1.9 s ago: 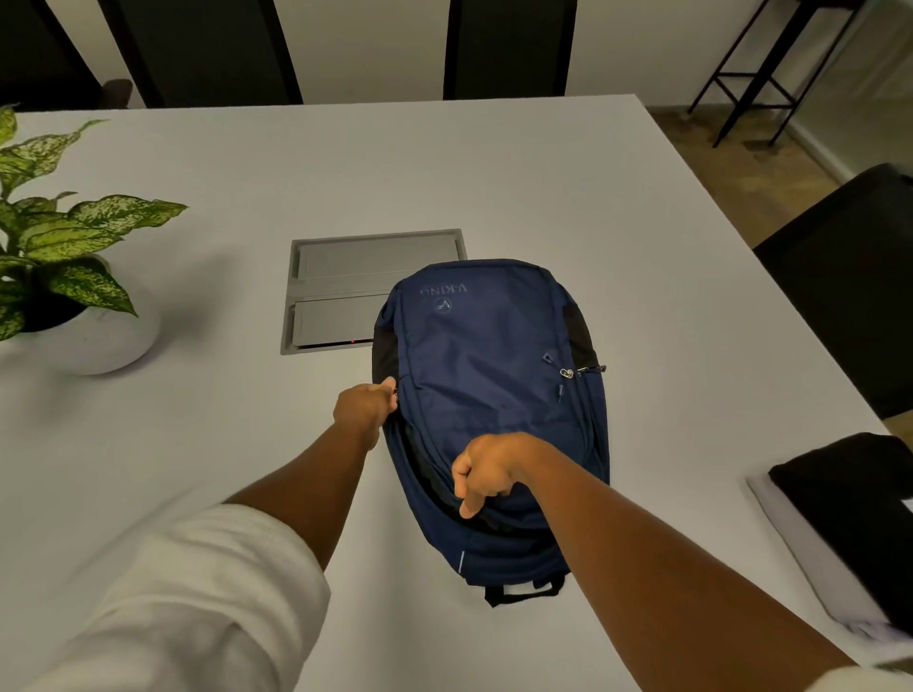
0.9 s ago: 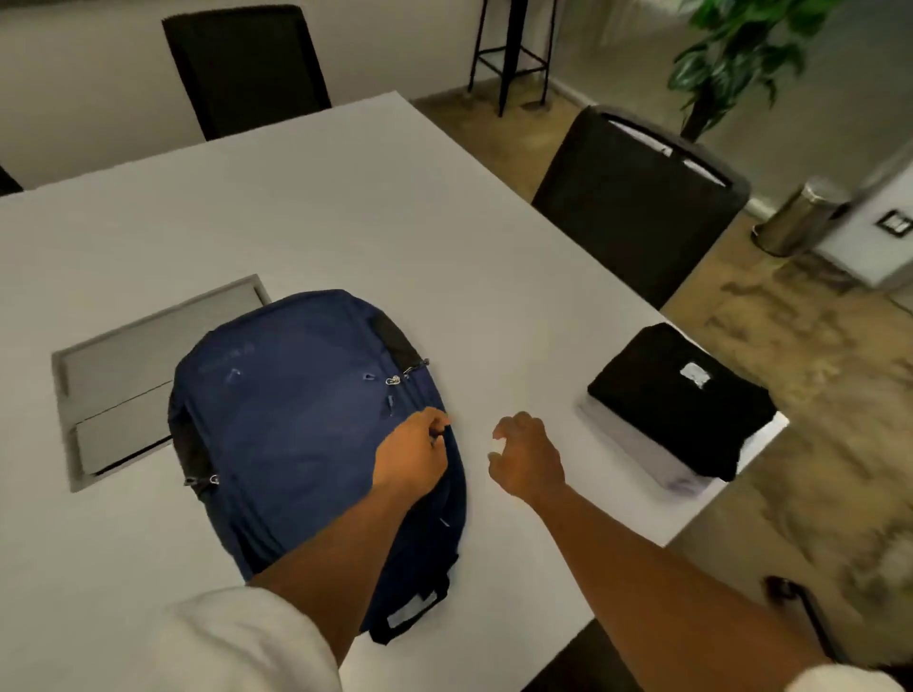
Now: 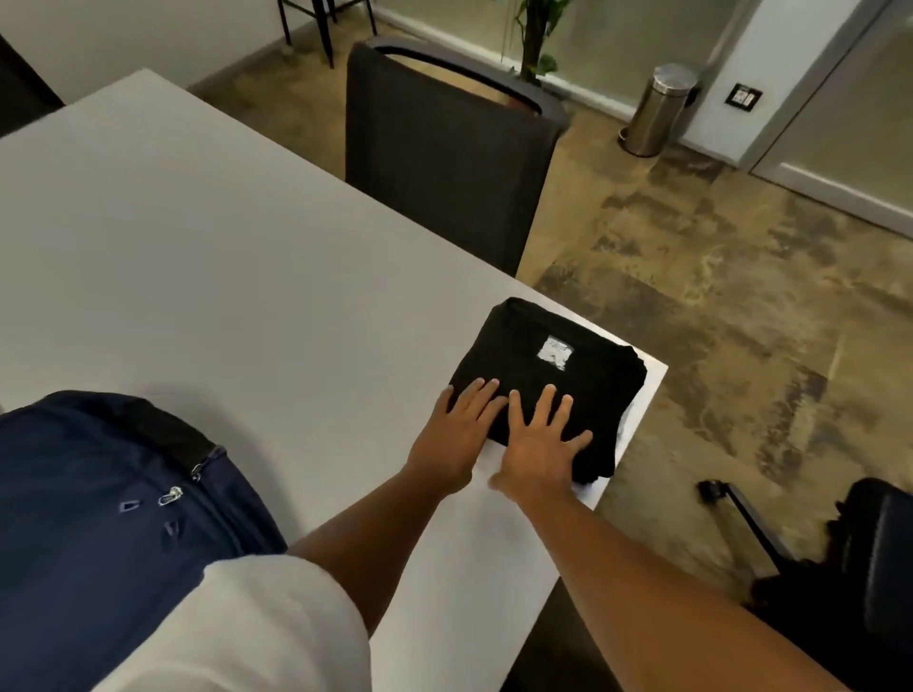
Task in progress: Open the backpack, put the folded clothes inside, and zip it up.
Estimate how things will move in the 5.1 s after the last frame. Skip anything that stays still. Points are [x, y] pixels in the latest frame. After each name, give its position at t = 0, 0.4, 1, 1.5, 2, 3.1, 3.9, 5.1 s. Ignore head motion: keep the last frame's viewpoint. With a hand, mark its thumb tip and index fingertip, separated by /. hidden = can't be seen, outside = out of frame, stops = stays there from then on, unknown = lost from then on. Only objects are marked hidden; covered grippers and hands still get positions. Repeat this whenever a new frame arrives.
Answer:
navy blue backpack: [93, 549] [93, 549] [93, 549] [93, 549] [116, 618] [123, 607] [134, 621] [127, 619]
folded black and grey clothes: [549, 388] [548, 390] [509, 400] [437, 407] [374, 421] [11, 667] [146, 612] hidden
left hand: [472, 447]/[501, 389] [486, 424]/[506, 383] [464, 455]/[470, 417] [313, 588]/[217, 555] outside/[70, 689] outside outside outside/[106, 606]
right hand: [491, 470]/[519, 387] [502, 459]/[526, 383] [502, 468]/[485, 409] [435, 480]/[404, 423] [373, 499]/[319, 436] outside [146, 680]/[10, 686] [94, 675]/[87, 634]

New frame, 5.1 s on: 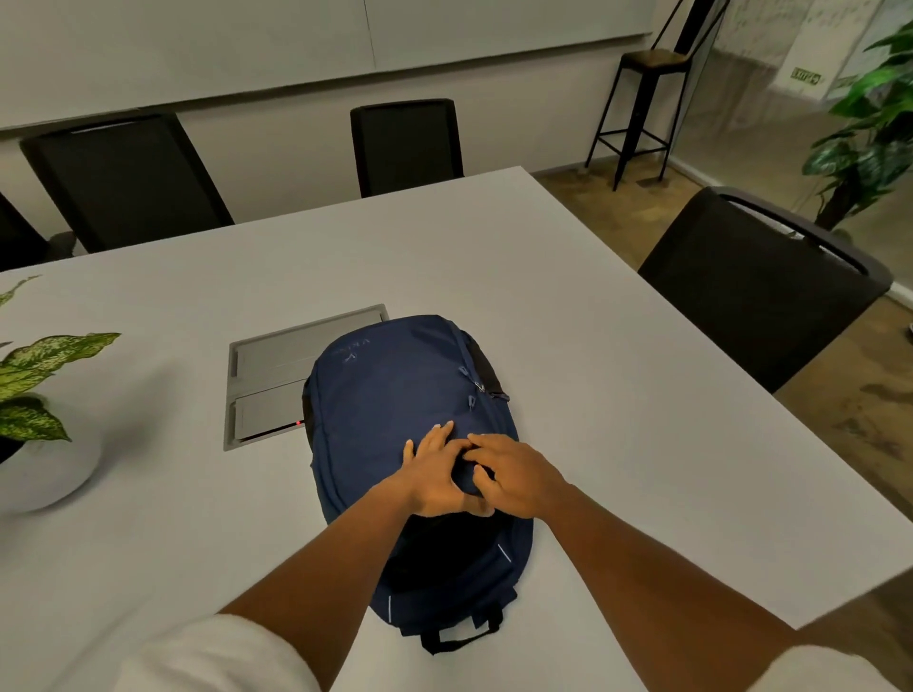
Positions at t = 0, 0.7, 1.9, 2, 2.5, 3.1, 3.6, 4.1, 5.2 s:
navy blue backpack: [417, 471] [424, 464] [415, 453] [413, 454] [414, 446] [417, 453] [419, 458] stops
left hand: [488, 510]/[471, 439] [483, 415]/[474, 407] [480, 397]/[475, 379] [479, 397]/[480, 386] [483, 382]/[478, 385] [492, 418]/[506, 402] [488, 413]/[490, 410] [502, 469]/[504, 464] [502, 529]/[479, 547]
right hand: [474, 464]/[463, 446] [509, 425]/[501, 421] [503, 410]/[503, 408] [501, 409]/[501, 412] [501, 400]/[494, 397] [520, 429]/[511, 432] [527, 442]/[518, 437] [535, 473]/[525, 471] [528, 550]/[519, 548]

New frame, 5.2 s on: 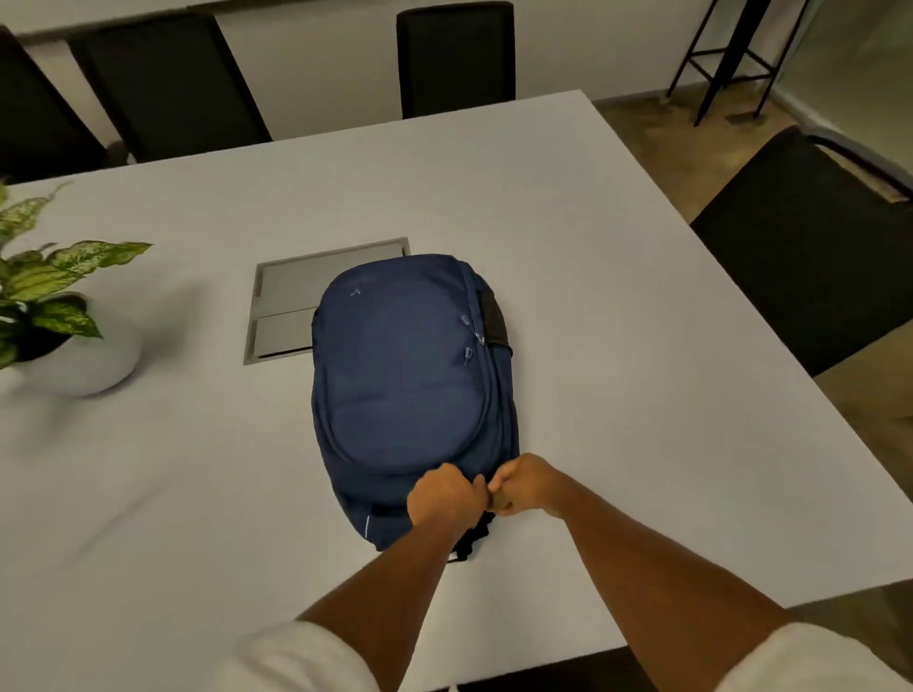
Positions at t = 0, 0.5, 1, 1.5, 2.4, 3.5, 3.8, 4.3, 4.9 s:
navy blue backpack: [414, 397] [415, 401] [418, 400] [406, 403] [390, 408] [378, 394] [380, 393] [391, 387] [403, 385]
left hand: [478, 473]/[456, 485] [475, 483]/[465, 505] [394, 504]/[398, 513] [392, 503]/[389, 518] [330, 489]/[330, 489] [305, 395]/[302, 393] [321, 370]/[317, 384] [368, 353]/[328, 364] [377, 352]/[342, 375]
right hand: [499, 496]/[493, 492] [473, 478]/[484, 485] [491, 469]/[491, 462] [402, 522]/[402, 506] [353, 498]/[359, 462] [360, 492]/[355, 475] [352, 442]/[358, 434] [421, 350]/[476, 321] [428, 337]/[483, 337]

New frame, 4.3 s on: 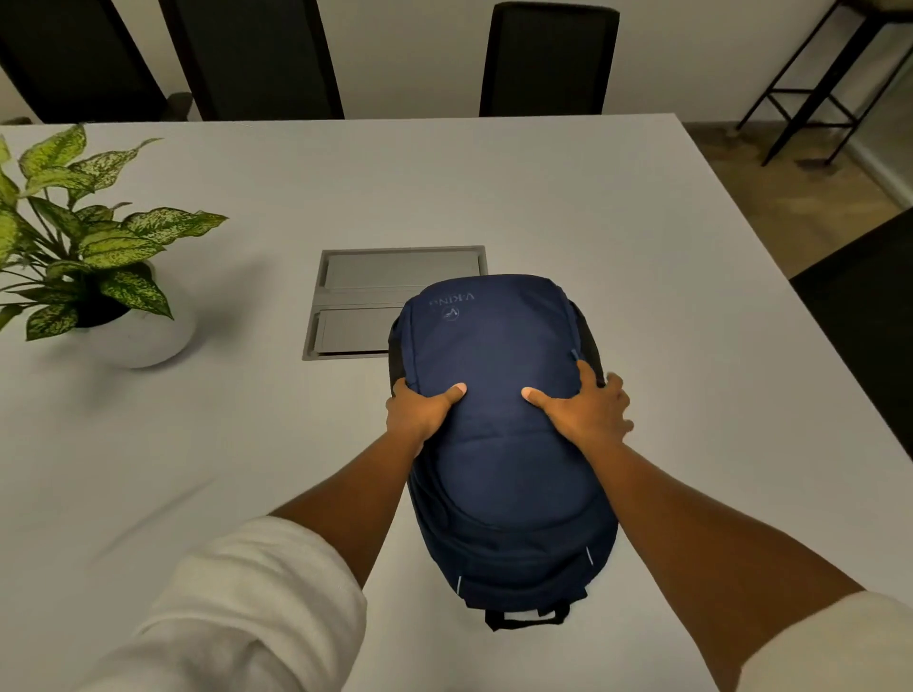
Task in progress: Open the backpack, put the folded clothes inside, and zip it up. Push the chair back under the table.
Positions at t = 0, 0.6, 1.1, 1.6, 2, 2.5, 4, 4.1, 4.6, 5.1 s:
navy blue backpack: [502, 432] [505, 427] [502, 429] [408, 438] [279, 451] [230, 465] [239, 475] stops
left hand: [465, 381]/[409, 381] [472, 381]/[418, 393] [449, 383]/[415, 387] [350, 361]/[320, 358] [222, 375]/[196, 381] [178, 420]/[145, 434] [368, 377]/[352, 337] [404, 380]/[389, 337] [638, 464]/[626, 393] outside
right hand: [526, 389]/[583, 363] [530, 373]/[577, 376] [525, 376]/[564, 366] [440, 359]/[486, 341] [322, 373]/[370, 350] [270, 418]/[327, 400] [396, 384]/[419, 343] [435, 386]/[461, 343] [714, 506]/[734, 429] outside

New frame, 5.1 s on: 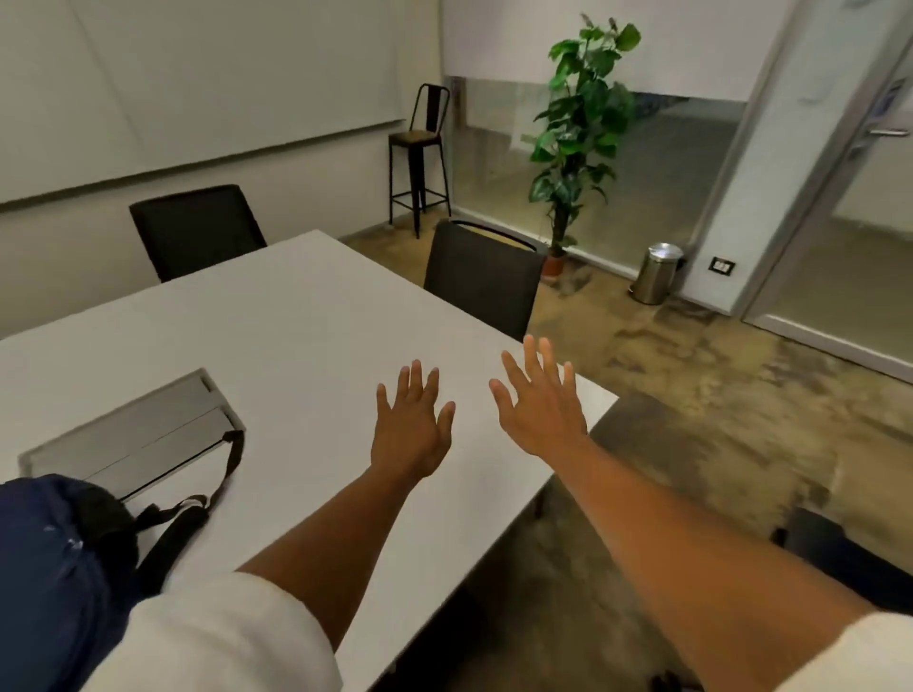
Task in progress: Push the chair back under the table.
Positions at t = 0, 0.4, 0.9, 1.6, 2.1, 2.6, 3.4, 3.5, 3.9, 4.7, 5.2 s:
black mesh office chair with armrests: [849, 571] [849, 571] [849, 571] [849, 571] outside outside outside outside outside outside outside
left hand: [451, 399]/[433, 365] [652, 442]/[634, 398] outside outside outside outside outside outside outside outside outside
right hand: [494, 381]/[506, 348] [724, 429]/[738, 393] outside outside outside outside outside outside outside outside outside

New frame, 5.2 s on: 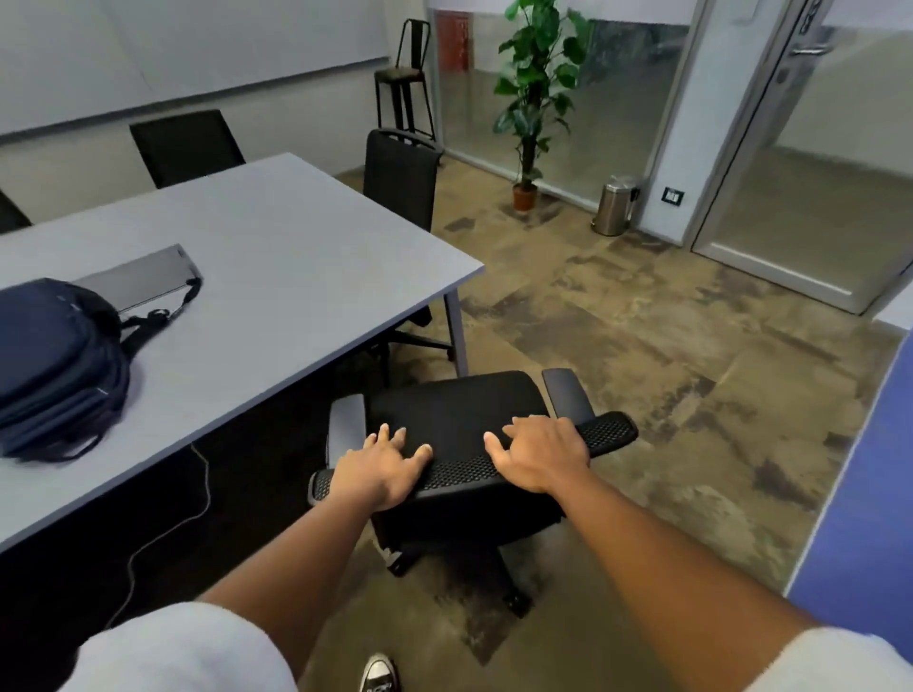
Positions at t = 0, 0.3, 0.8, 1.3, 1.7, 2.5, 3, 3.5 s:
black mesh office chair with armrests: [464, 464] [416, 457] [347, 447] [302, 437] [281, 424] [257, 401] [252, 396] [250, 397]
left hand: [428, 446]/[404, 426] [377, 437]/[348, 421] [298, 424]/[270, 412] [242, 403]/[218, 396] [216, 385]/[194, 382] [185, 360]/[167, 357] stops
right hand: [488, 435]/[509, 430] [434, 421]/[456, 398] [354, 395]/[380, 376] [301, 376]/[326, 356] [273, 359]/[298, 339] [243, 333]/[264, 317] stops

